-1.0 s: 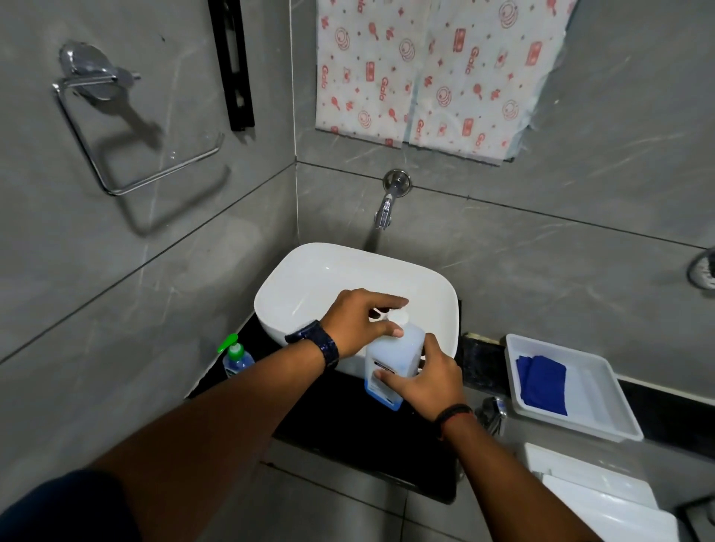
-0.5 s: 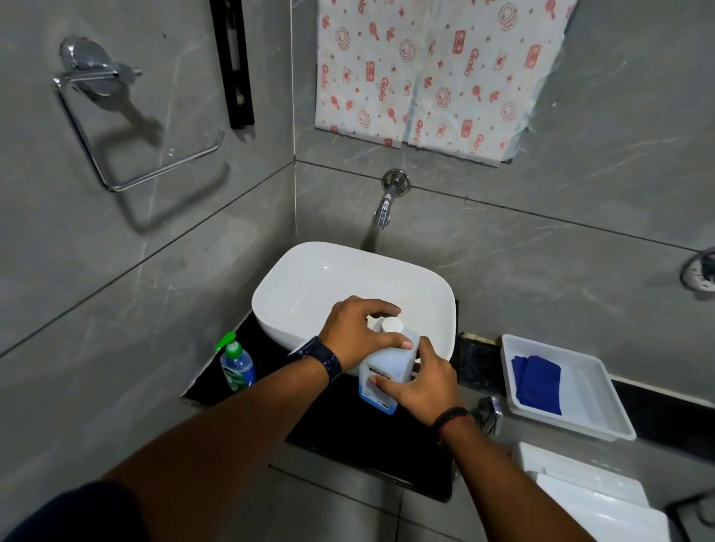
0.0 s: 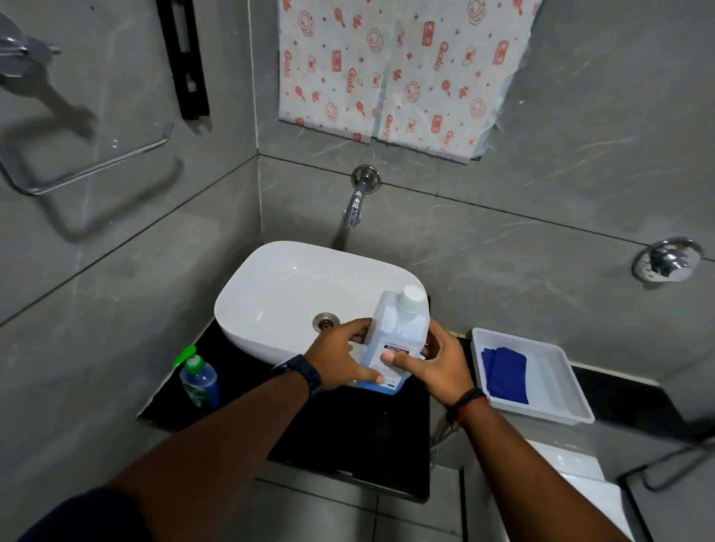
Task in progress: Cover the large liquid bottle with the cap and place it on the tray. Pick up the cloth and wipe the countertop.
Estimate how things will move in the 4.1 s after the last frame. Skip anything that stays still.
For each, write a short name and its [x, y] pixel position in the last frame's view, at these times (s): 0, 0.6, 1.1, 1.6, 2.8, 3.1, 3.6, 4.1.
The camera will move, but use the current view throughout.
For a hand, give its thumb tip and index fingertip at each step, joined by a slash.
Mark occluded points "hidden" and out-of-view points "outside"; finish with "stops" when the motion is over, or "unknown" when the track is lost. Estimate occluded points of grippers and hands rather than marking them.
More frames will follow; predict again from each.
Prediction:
large plastic bottle of blue liquid: [394, 341] [526, 326] [562, 355] [552, 349] stops
white bottle cap: [413, 296] [555, 293] [579, 334] [567, 330] stops
blue cloth: [505, 373] [505, 373] [505, 373] [505, 373] [495, 395] [397, 441] [373, 425] [371, 437]
left hand: [389, 379]/[384, 324] [499, 349]/[484, 310] [507, 373]/[488, 336] [498, 376]/[482, 335] [448, 420]/[434, 407] [323, 457]/[308, 406] [296, 459]/[266, 398] [295, 461]/[267, 398]
right hand: [387, 353]/[404, 317] [520, 322]/[552, 319] [553, 353]/[578, 354] [542, 349]/[569, 356] [485, 402]/[481, 404] [359, 451]/[367, 422] [345, 419]/[368, 396] [352, 446]/[364, 412]

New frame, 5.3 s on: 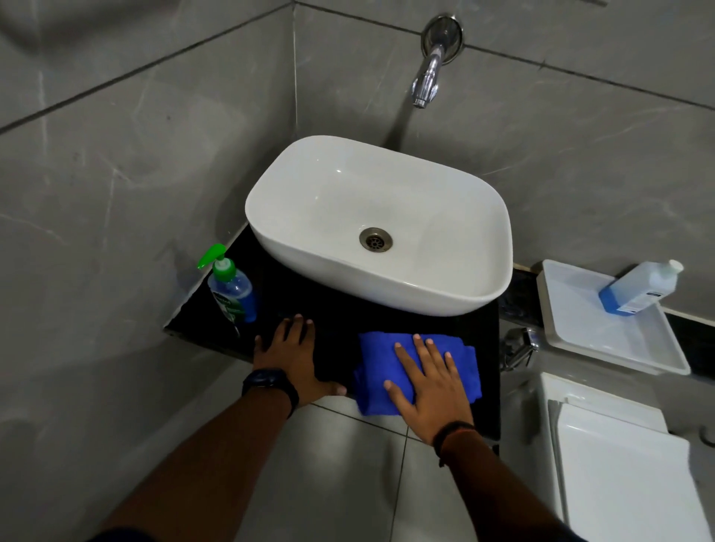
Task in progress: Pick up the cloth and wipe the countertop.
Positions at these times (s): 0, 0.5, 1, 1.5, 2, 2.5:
blue cloth: [416, 370] [403, 368] [431, 366] [557, 332] [591, 274] [580, 304]
left hand: [342, 389]/[310, 318] [344, 388]/[310, 318] [346, 397]/[316, 320] [535, 349]/[515, 331] [574, 324]/[558, 281] [588, 323]/[566, 278]
right hand: [390, 380]/[402, 342] [384, 382]/[389, 341] [403, 401]/[398, 368] [595, 312]/[600, 307] [599, 297]/[598, 286] [591, 325]/[586, 309]

